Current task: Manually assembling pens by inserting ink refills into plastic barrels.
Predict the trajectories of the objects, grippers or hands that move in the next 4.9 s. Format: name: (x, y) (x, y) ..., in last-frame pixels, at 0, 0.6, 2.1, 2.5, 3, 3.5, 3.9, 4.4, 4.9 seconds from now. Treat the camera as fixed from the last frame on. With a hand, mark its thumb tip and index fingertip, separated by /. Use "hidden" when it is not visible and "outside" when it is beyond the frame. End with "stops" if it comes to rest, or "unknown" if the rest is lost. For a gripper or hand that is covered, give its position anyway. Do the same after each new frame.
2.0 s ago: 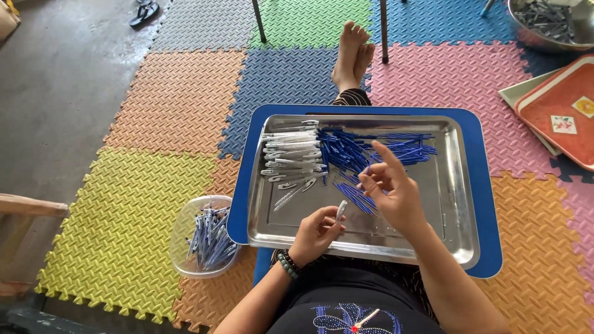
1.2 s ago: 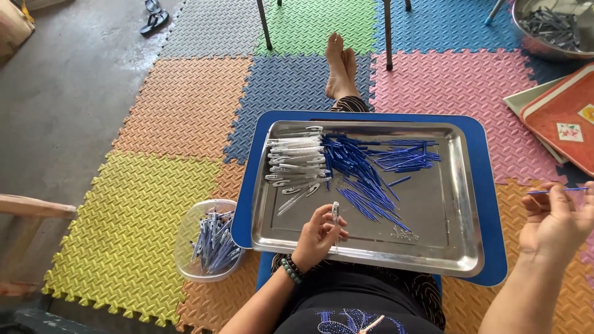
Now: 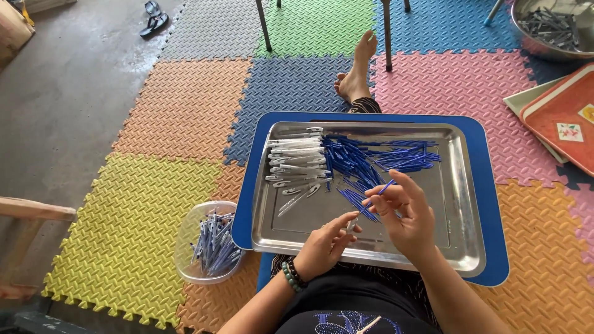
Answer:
clear pen barrel with white clip: (351, 227) (352, 221) (339, 215) (344, 220) (349, 221) (353, 219) (362, 219) (363, 220) (359, 216)
thin blue ink refill: (379, 195) (388, 178) hidden hidden hidden hidden hidden hidden hidden
dark blue pen plunger: hidden hidden hidden (360, 211) (371, 207) (375, 200) (387, 195) (384, 194) (375, 199)
left hand: (349, 240)/(357, 212) (350, 231)/(355, 203) (341, 222)/(339, 195) (345, 230)/(350, 205) (343, 229)/(354, 210) (346, 230)/(354, 212) (354, 241)/(360, 228) (351, 241)/(359, 226) (345, 239)/(354, 224)
right hand: (373, 205)/(392, 173) (383, 187)/(404, 154) (395, 188)/(390, 178) (364, 215)/(354, 211) (363, 214)/(366, 192) (368, 209)/(371, 183) (377, 206)/(385, 183) (379, 205)/(382, 181) (381, 195)/(374, 189)

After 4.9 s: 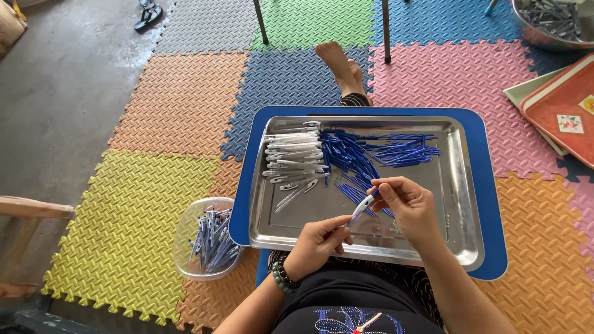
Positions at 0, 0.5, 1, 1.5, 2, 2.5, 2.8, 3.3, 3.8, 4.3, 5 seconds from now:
clear pen barrel with white clip: (359, 211) (357, 209) (355, 215) (355, 219) (215, 209) hidden hidden hidden hidden hidden hidden
clear pen barrel with white clip: (298, 194) (298, 194) (298, 194) (298, 194) (298, 194) (298, 194) (308, 194) (328, 202) (356, 215) (360, 220) (360, 219)
left hand: (346, 234)/(354, 219) (342, 229)/(349, 218) (342, 236)/(345, 221) (340, 240)/(346, 227) (220, 222)/(216, 219) (287, 209)/(287, 203) (301, 208)/(300, 198) (318, 215)/(320, 203) (342, 227)/(350, 214) (344, 227)/(354, 215) (344, 230)/(353, 218)
right hand: (381, 190)/(374, 183) (375, 187)/(366, 190) (373, 195)/(366, 198) (372, 200)/(363, 198) (354, 207)/(356, 207) (350, 213)/(353, 214) (356, 222)/(354, 219) (357, 217)/(354, 209) (366, 209)/(366, 204) (368, 207)/(369, 203) (367, 212)/(370, 206)

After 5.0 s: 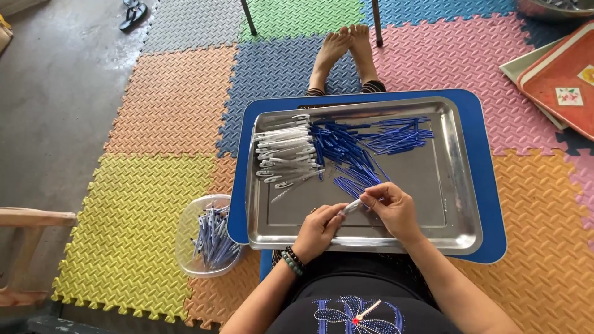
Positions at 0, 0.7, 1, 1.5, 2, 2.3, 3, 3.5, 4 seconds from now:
clear pen barrel with white clip: (350, 208) (341, 202) (335, 198) (328, 199) (334, 202) (335, 200) (335, 205) (335, 202) (333, 200)
thin blue ink refill: hidden hidden hidden (380, 187) (364, 157) (357, 169) hidden hidden hidden
left hand: (339, 218)/(348, 205) (335, 214)/(341, 202) (330, 209)/(335, 200) (330, 210)/(331, 198) (333, 214)/(336, 199) (333, 214)/(335, 199) (333, 214)/(336, 201) (331, 214)/(333, 200) (331, 213)/(332, 198)
right hand: (361, 198)/(365, 191) (355, 204)/(352, 187) (359, 195)/(360, 184) (367, 185)/(369, 187) (355, 173)/(360, 166) (350, 182)/(353, 177) (339, 201)/(334, 194) (393, 157)/(392, 147) (390, 175)/(391, 171)

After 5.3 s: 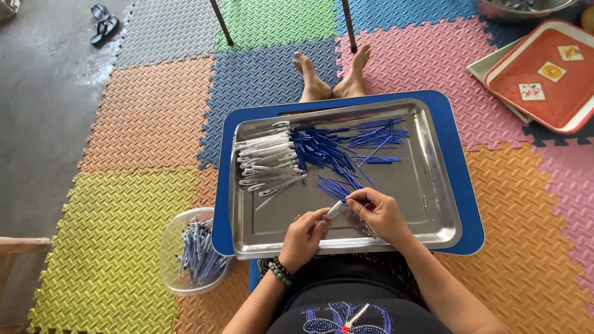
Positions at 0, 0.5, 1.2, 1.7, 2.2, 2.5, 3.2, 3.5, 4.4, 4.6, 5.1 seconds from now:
clear pen barrel with white clip: (332, 212) (335, 211) (332, 206) (331, 208) (329, 202) (329, 203) (329, 199) (332, 197) (339, 215) (337, 209) (338, 172)
dark blue pen plunger: (345, 199) (352, 196) (347, 186) (344, 192) (342, 189) (342, 189) hidden hidden hidden hidden hidden
left hand: (324, 224)/(331, 210) (324, 223)/(332, 209) (321, 224)/(327, 209) (320, 221)/(326, 206) (317, 218)/(325, 205) (319, 219)/(325, 204) (315, 214)/(321, 200) (319, 210)/(327, 199) (325, 225)/(335, 212) (321, 219)/(330, 207) (323, 186)/(328, 175)
right hand: (348, 204)/(347, 202) (345, 204)/(345, 192) (341, 199)/(339, 176) (346, 193)/(340, 180) (349, 183)/(339, 183) (347, 181)/(341, 180) (342, 188)/(338, 191) (347, 187)/(345, 191) (353, 202)/(362, 226) (348, 195)/(351, 218) (357, 164)/(358, 170)

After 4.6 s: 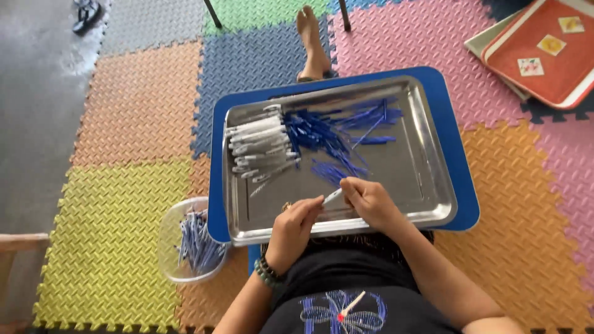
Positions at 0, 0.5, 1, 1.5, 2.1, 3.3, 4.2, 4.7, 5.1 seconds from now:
clear pen barrel with white clip: (331, 197) (331, 160) (347, 134) (348, 140) (317, 139) hidden hidden hidden hidden
clear pen barrel with white clip: hidden hidden hidden hidden hidden hidden (291, 188) (326, 198) (323, 198)
left hand: (316, 208)/(325, 195) (316, 174)/(321, 163) (325, 151)/(335, 136) (325, 157)/(334, 142) (304, 156)/(310, 138) (262, 185)/(264, 171) (290, 178)/(293, 174) (333, 201)/(335, 190) (331, 199)/(334, 188)
right hand: (343, 182)/(347, 205) (350, 150)/(352, 157) (370, 106)/(378, 149) (366, 116)/(371, 141) (379, 116)/(371, 130) (378, 188)/(376, 173) (359, 178)/(357, 166) (327, 194)/(329, 187) (326, 196)/(328, 191)

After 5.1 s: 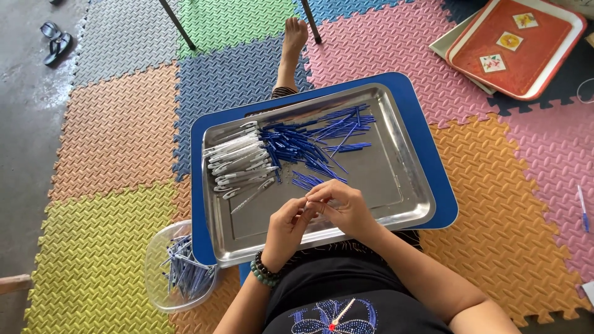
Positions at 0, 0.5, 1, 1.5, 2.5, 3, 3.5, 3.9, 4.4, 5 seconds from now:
clear pen barrel with white clip: (305, 208) (290, 204) (295, 207) (289, 198) (303, 175) (291, 177) (299, 187) (285, 188) (236, 151) (256, 163)
thin blue ink refill: hidden hidden hidden hidden (332, 157) (312, 161) (313, 159) hidden hidden hidden
dark blue pen plunger: (352, 148) (352, 148) (352, 148) (352, 148) hidden hidden hidden (352, 151) (363, 162) (330, 152)
left hand: (313, 207)/(315, 196) (296, 205)/(298, 194) (296, 216)/(297, 205) (294, 215)/(292, 198) (305, 189)/(304, 170) (293, 190)/(291, 171) (300, 206)/(300, 184) (287, 193)/(287, 174) (237, 155)/(213, 127) (255, 164)/(253, 144)
right hand: (307, 205)/(309, 200) (323, 182)/(320, 165) (338, 175)/(337, 173) (343, 176)/(346, 174) (322, 146)/(318, 135) (337, 157)/(328, 156) (333, 133)/(321, 107) (358, 157)/(357, 150) (363, 163)/(366, 163) (337, 152)/(337, 145)

